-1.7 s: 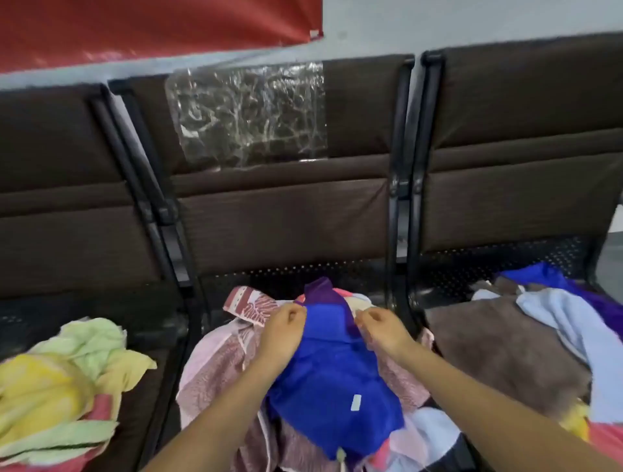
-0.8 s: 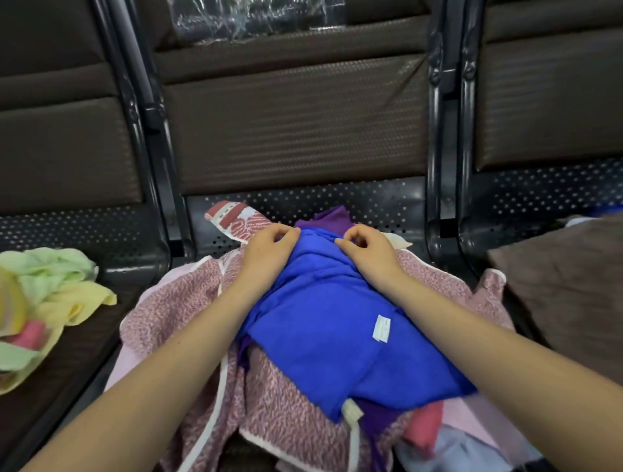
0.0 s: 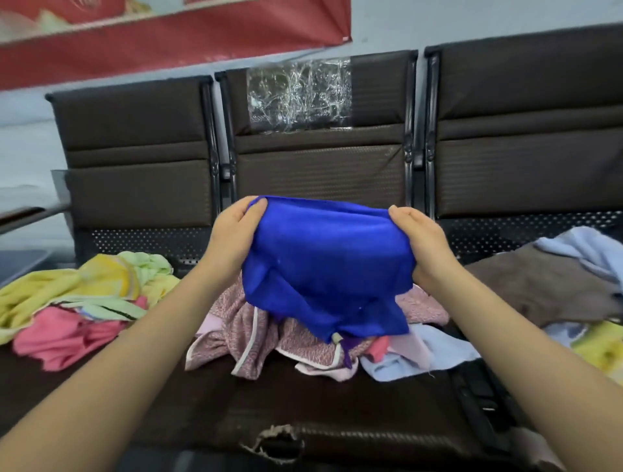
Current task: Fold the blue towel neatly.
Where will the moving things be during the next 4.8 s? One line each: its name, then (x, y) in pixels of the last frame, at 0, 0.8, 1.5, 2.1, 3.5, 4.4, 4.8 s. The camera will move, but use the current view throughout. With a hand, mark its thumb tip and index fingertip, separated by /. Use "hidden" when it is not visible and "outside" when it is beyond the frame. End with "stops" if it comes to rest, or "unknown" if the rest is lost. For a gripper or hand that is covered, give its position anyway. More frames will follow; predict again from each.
blue towel: (328, 263) (310, 275) (322, 357) (329, 369) (310, 334) (317, 319) (316, 321)
left hand: (265, 200)/(276, 208) (206, 216)/(221, 226) (235, 248)/(244, 251) (263, 263)/(258, 254) (293, 415)/(293, 387) (252, 305)/(245, 320) (255, 305)/(256, 318)
right hand: (387, 209)/(386, 219) (398, 197)/(380, 204) (378, 236)/(375, 239) (369, 266)/(375, 250) (318, 376)/(323, 390) (381, 291)/(377, 294) (378, 305)/(379, 313)

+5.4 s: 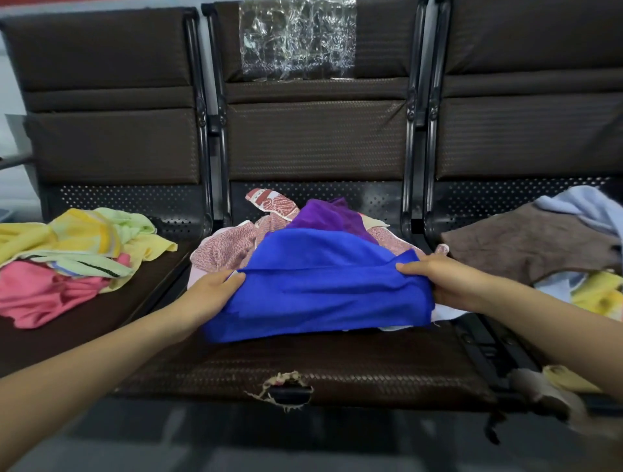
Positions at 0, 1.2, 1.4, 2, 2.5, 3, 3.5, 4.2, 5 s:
blue towel: (321, 287) (325, 324) (325, 323) (322, 323) (323, 321) (313, 222) (334, 319) (329, 323) (300, 333)
left hand: (243, 270)/(253, 281) (262, 295)/(254, 309) (262, 300)/(257, 314) (256, 294)/(241, 305) (249, 286)/(242, 301) (174, 162)/(189, 164) (243, 278)/(249, 283) (232, 299)/(238, 302) (254, 298)/(258, 309)
right hand: (393, 270)/(384, 270) (392, 288)/(390, 283) (383, 297)/(381, 281) (381, 300)/(395, 303) (398, 290)/(408, 299) (435, 166)/(426, 176) (416, 270)/(418, 275) (396, 278)/(388, 280) (325, 299)/(342, 295)

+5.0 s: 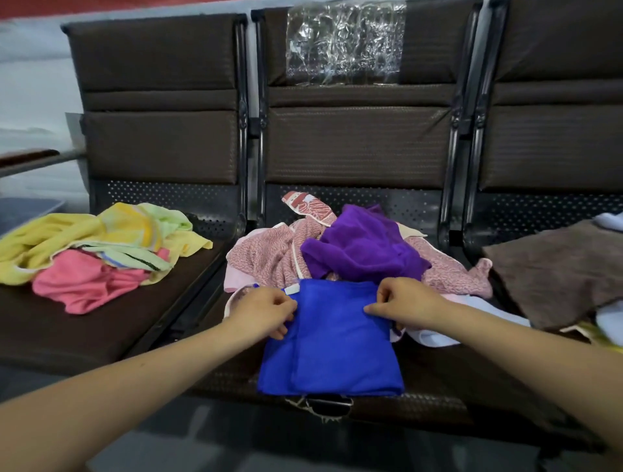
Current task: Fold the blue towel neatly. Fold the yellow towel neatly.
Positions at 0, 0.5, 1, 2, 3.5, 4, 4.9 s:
blue towel: (333, 341) (334, 343) (321, 333) (318, 343) (75, 321) stops
yellow towel with orange patterned band: (78, 232) (78, 232) (78, 232) (78, 232) (78, 232) (61, 241) (288, 148)
left hand: (291, 301)/(294, 313) (332, 309)/(321, 315) (282, 278)/(290, 282) (278, 319)/(275, 327) (17, 277)/(21, 284) (32, 263)/(58, 281) (245, 100)/(252, 93)
right hand: (363, 308)/(382, 305) (363, 301)/(376, 295) (351, 286)/(363, 289) (335, 306)/(351, 310) (119, 233)/(127, 243) (79, 229)/(91, 237) (334, 53)/(317, 60)

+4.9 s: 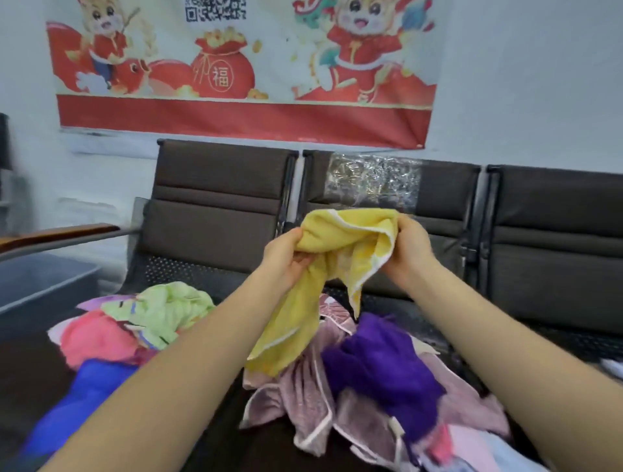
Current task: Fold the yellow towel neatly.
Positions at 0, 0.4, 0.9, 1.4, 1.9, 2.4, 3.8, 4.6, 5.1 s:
yellow towel with orange patterned band: (326, 263) (370, 387) (369, 418) (382, 386) (361, 428) (361, 404) (357, 395) (368, 463) (367, 418)
left hand: (306, 233)/(312, 230) (352, 332)/(360, 331) (366, 385)/(337, 358) (298, 308)/(313, 311) (297, 350)/(294, 366) (305, 307)/(317, 312) (291, 312)/(303, 307) (298, 407)/(297, 405) (287, 330)/(281, 346)
right hand: (379, 216)/(366, 218) (415, 375)/(416, 391) (385, 360)/(393, 342) (464, 340)/(459, 347) (410, 369)/(403, 364) (402, 337)/(397, 337) (400, 332)/(407, 348) (364, 407)/(370, 407) (436, 347)/(421, 345)

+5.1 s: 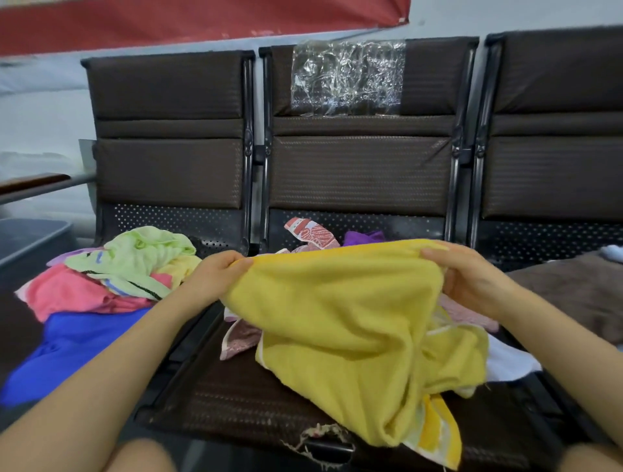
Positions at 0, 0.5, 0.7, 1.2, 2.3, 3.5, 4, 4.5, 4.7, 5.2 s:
yellow towel with orange patterned band: (350, 331) (367, 315) (359, 270) (375, 321) (383, 312) (348, 312) (351, 302) (357, 308) stops
left hand: (253, 256)/(249, 273) (287, 227)/(284, 232) (282, 170)/(284, 179) (321, 246)/(323, 256) (330, 277)/(345, 283) (294, 270)/(301, 270) (265, 244)/(274, 246) (292, 271)/(291, 269) (291, 272)/(292, 278) (283, 264)/(288, 266)
right hand: (416, 251)/(401, 252) (452, 221)/(446, 223) (448, 169)/(440, 181) (403, 242)/(397, 242) (468, 269)/(459, 295) (386, 353)/(373, 329) (403, 297)/(430, 307) (412, 276)/(408, 274) (406, 275)/(407, 282) (406, 285)/(410, 286)

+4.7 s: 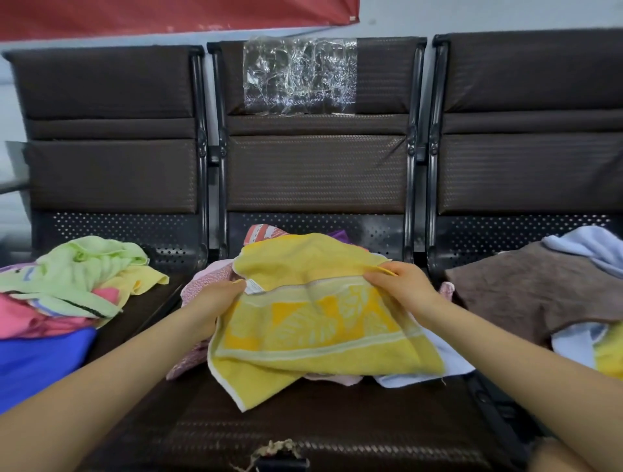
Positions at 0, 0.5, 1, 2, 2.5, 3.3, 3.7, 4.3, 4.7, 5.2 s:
yellow towel with orange patterned band: (316, 313) (314, 316) (316, 318) (330, 350) (318, 334) (315, 276) (312, 147) (302, 321) (306, 321) (298, 354)
left hand: (246, 279)/(249, 284) (233, 271)/(241, 272) (242, 276)/(250, 271) (212, 266)/(218, 278) (237, 268)/(243, 263) (210, 191)/(218, 197) (130, 36)/(146, 58) (213, 224)/(210, 226) (228, 225)/(216, 215) (315, 292)/(305, 298)
right hand: (363, 275)/(365, 282) (363, 285)/(368, 286) (367, 288)/(370, 283) (410, 253)/(404, 259) (362, 268)/(362, 274) (404, 168)/(411, 187) (471, 5)/(463, 75) (399, 242)/(423, 245) (383, 234)/(386, 221) (390, 323)/(412, 346)

